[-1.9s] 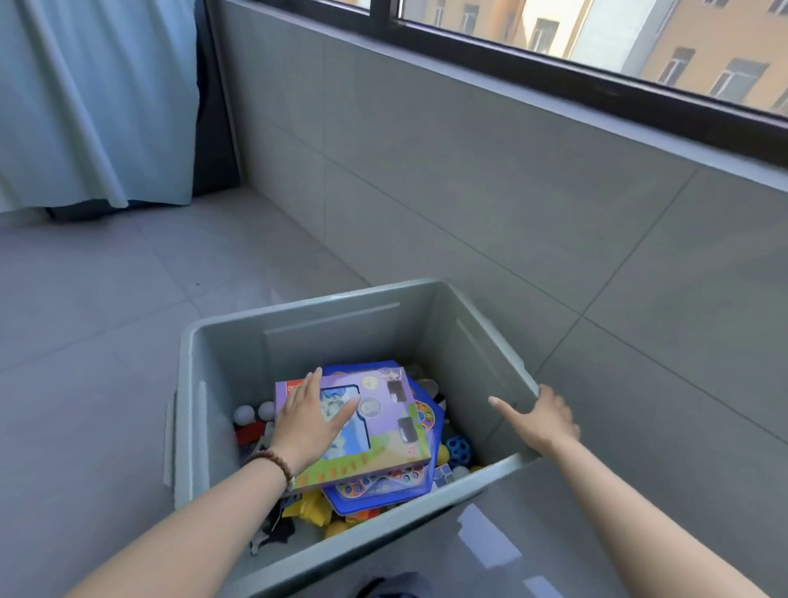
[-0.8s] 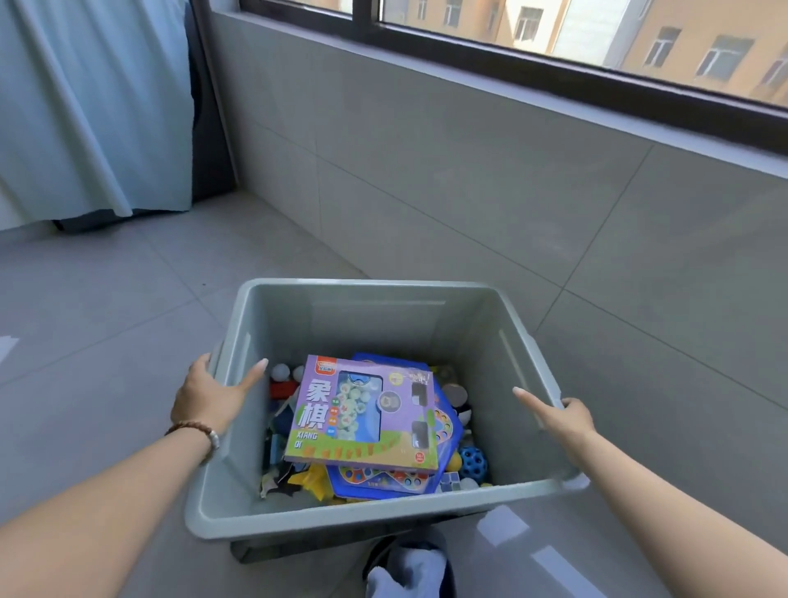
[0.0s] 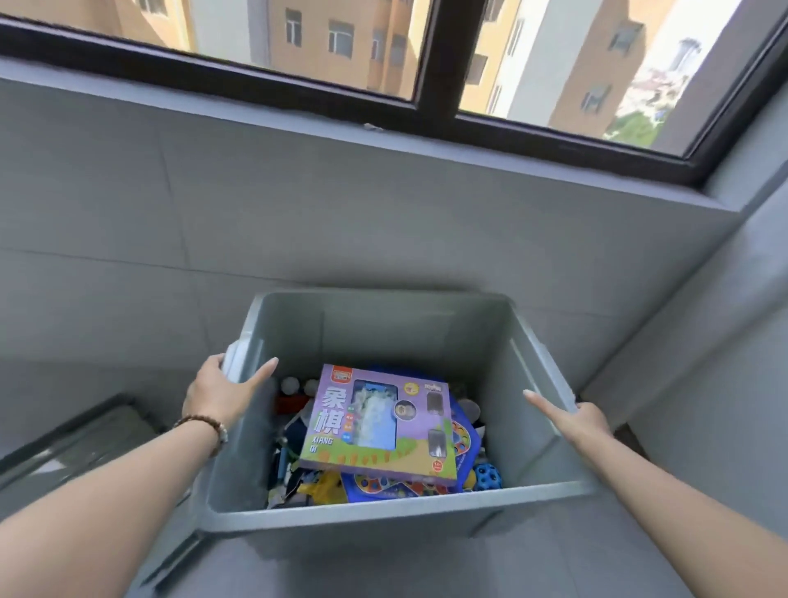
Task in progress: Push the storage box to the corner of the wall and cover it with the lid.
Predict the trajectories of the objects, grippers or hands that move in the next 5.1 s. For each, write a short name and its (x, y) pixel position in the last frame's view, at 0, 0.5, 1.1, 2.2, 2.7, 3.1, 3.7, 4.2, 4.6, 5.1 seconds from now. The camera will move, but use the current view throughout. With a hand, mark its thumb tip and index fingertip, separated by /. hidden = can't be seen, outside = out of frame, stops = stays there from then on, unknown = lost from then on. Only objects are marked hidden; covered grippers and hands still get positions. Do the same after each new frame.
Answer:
gray-green plastic storage box: (392, 413) (415, 442) (432, 559) stops
gray-green ribbed box lid: (92, 475) (92, 475) (92, 475) (68, 568) (39, 536) (4, 445) (232, 276) (470, 369) (456, 406) (426, 435)
left hand: (278, 360)/(235, 358) (338, 380)/(296, 372) (257, 368)/(212, 341) outside outside outside unknown
right hand: (523, 388)/(560, 413) (548, 439)/(586, 461) (462, 387)/(498, 361) (133, 507)/(187, 471) (135, 460)/(182, 431) (94, 322)/(136, 329) outside/(477, 57) outside (643, 296)/(647, 321) (549, 359)/(575, 357)

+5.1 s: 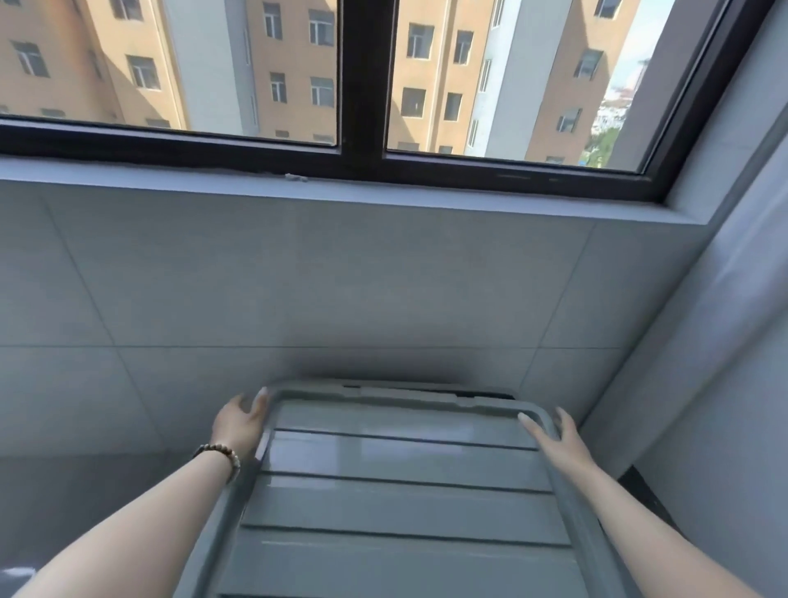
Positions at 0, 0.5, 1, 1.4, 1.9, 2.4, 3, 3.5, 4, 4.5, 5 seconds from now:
gray-green ribbed box lid: (404, 506) (401, 535) (398, 498) (401, 500) (374, 502) (387, 506) (387, 509) (388, 506) (389, 503) (389, 503) (378, 493)
left hand: (269, 391)/(252, 407) (254, 518)/(195, 502) (264, 500)/(222, 475) (266, 494)/(220, 470) (523, 536)/(480, 476) (522, 538)/(479, 474) (522, 538)/(479, 475) (521, 538)/(478, 472) (342, 450)/(318, 421) (198, 493)/(186, 505) (226, 503)/(238, 539)
right hand: (520, 414)/(553, 405) (571, 540)/(602, 526) (541, 501)/(567, 480) (550, 496)/(580, 497) (558, 521)/(539, 549) (550, 514)/(566, 513) (552, 507)/(552, 507) (539, 475)/(540, 457) (489, 420)/(501, 405) (248, 433)/(247, 425) (238, 439)/(236, 429)

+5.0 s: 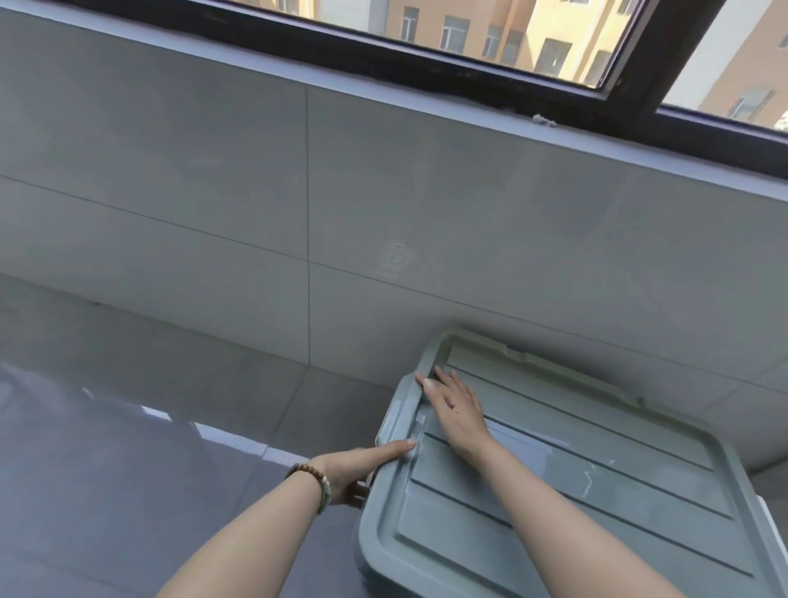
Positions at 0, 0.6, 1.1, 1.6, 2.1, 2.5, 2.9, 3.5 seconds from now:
gray-green plastic storage box: (376, 586) (376, 586) (376, 586) (376, 586) outside outside outside outside
gray-green ribbed box lid: (566, 487) (575, 484) (573, 483) (573, 495) (568, 495) (723, 529) outside outside
left hand: (422, 444)/(410, 475) (415, 425)/(402, 409) (425, 403)/(411, 383) (470, 412)/(405, 368) (483, 422)/(402, 373) (607, 425)/(489, 375) (702, 455)/(580, 410) (694, 462)/(590, 418)
right hand: (423, 384)/(414, 372) (411, 398)/(429, 360) (435, 371)/(431, 357) (601, 424)/(633, 409) (739, 540)/(731, 546) outside outside outside

